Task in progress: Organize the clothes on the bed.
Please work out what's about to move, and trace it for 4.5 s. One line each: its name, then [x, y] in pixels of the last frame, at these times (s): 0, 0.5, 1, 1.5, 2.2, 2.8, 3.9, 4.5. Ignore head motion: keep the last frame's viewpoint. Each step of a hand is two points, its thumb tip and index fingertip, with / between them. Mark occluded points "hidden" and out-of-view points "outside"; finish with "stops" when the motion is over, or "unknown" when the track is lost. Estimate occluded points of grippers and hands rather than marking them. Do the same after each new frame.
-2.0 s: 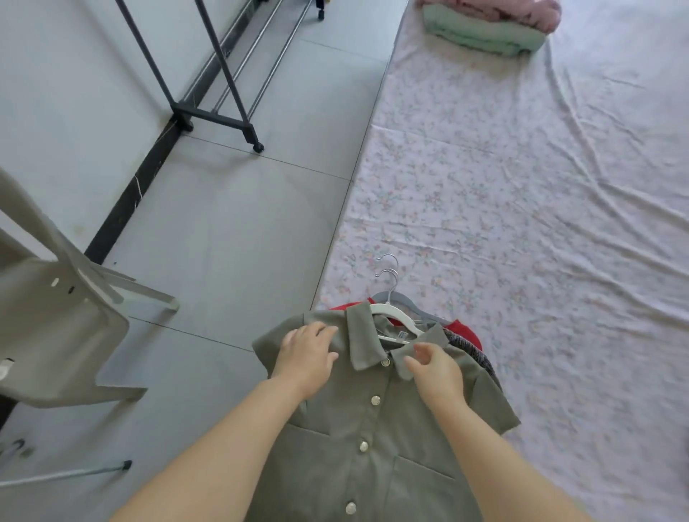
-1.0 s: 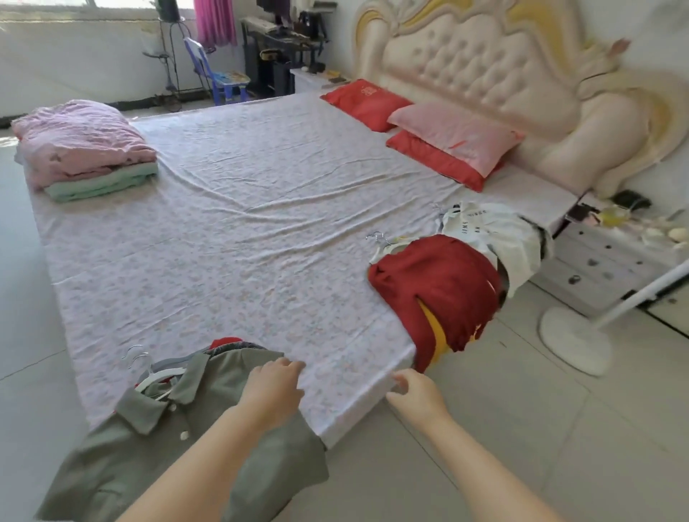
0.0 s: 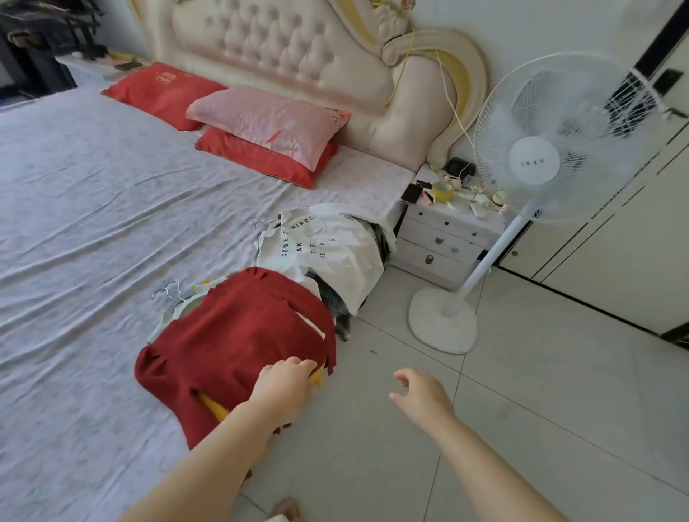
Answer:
bunch of hangered clothes with white lettered shirt: [325, 254] [325, 254] [325, 254] [325, 254] [325, 254] [312, 254] [341, 195] [415, 102]
left hand: [314, 378]/[317, 353] [358, 267]/[354, 252] [345, 221]/[338, 213] [303, 198]/[296, 198] [269, 230]/[256, 230] [267, 246]/[248, 247] [302, 188]/[293, 186] [333, 110]/[320, 101]
right hand: [391, 390]/[396, 370] [415, 279]/[414, 269] [392, 221]/[388, 217] [340, 189]/[335, 188] [267, 217]/[264, 217] [255, 222]/[254, 222] [308, 133]/[306, 131] [356, 9]/[363, 12]

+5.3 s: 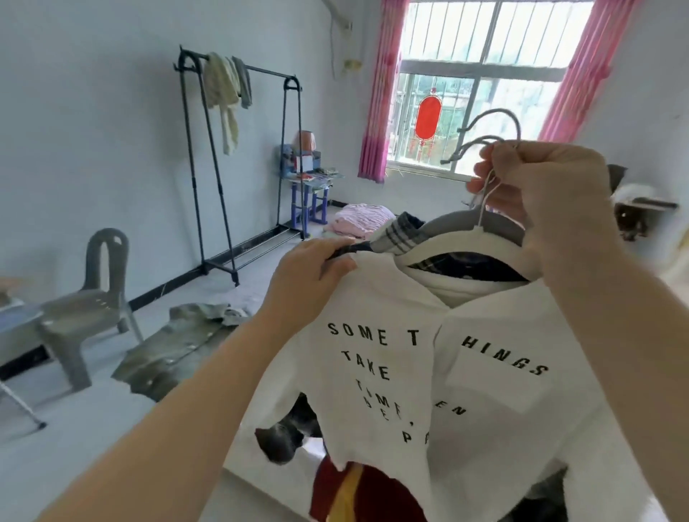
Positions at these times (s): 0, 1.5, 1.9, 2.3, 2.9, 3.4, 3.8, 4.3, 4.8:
olive button-up shirt on hanger: [178, 350] [178, 350] [178, 350] [178, 350] [178, 350] [178, 350] [178, 350] [203, 350] [185, 307]
bunch of hangered clothes with white lettered shirt: [431, 387] [272, 348] [290, 359] [295, 382] [296, 370] stops
left hand: [350, 257]/[352, 236] [275, 286]/[279, 285] [293, 298]/[294, 300] [295, 315]/[298, 309] [258, 304]/[261, 300] [207, 291]/[212, 287] [203, 296]/[209, 293] [209, 298]/[215, 293] [195, 271]/[200, 263]
right hand: [484, 150]/[482, 153] [320, 269]/[316, 266] [337, 286]/[332, 283] [335, 318]/[344, 323] [297, 319]/[303, 321] [240, 303]/[246, 305] [237, 306]/[240, 307] [239, 308]/[240, 308] [205, 275]/[202, 269]

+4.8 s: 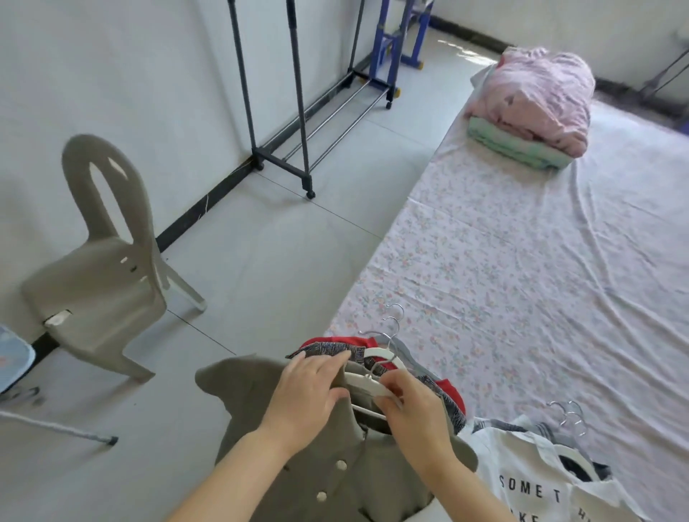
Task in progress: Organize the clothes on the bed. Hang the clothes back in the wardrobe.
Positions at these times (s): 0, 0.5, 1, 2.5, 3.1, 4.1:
olive button-up shirt on hanger: [336, 468] outside hidden hidden hidden hidden
left hand: [351, 383]/[350, 342] outside unknown
right hand: [377, 397]/[376, 392] outside unknown

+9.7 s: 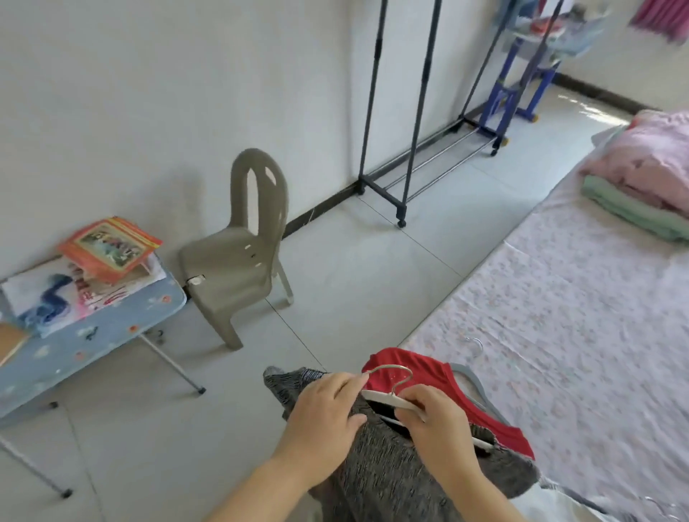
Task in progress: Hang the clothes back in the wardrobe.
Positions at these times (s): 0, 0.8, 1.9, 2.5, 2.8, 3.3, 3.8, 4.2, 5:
dark gray knit top on hanger: [388, 474] outside hidden hidden hidden hidden hidden hidden hidden

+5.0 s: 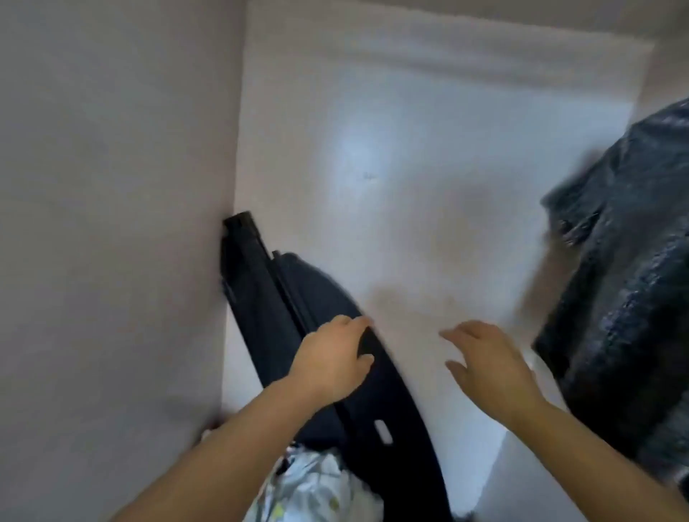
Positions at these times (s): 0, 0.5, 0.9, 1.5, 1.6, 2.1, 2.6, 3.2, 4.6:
left hand: [373, 344]/[372, 302] outside unknown
right hand: [443, 352]/[436, 321] outside unknown

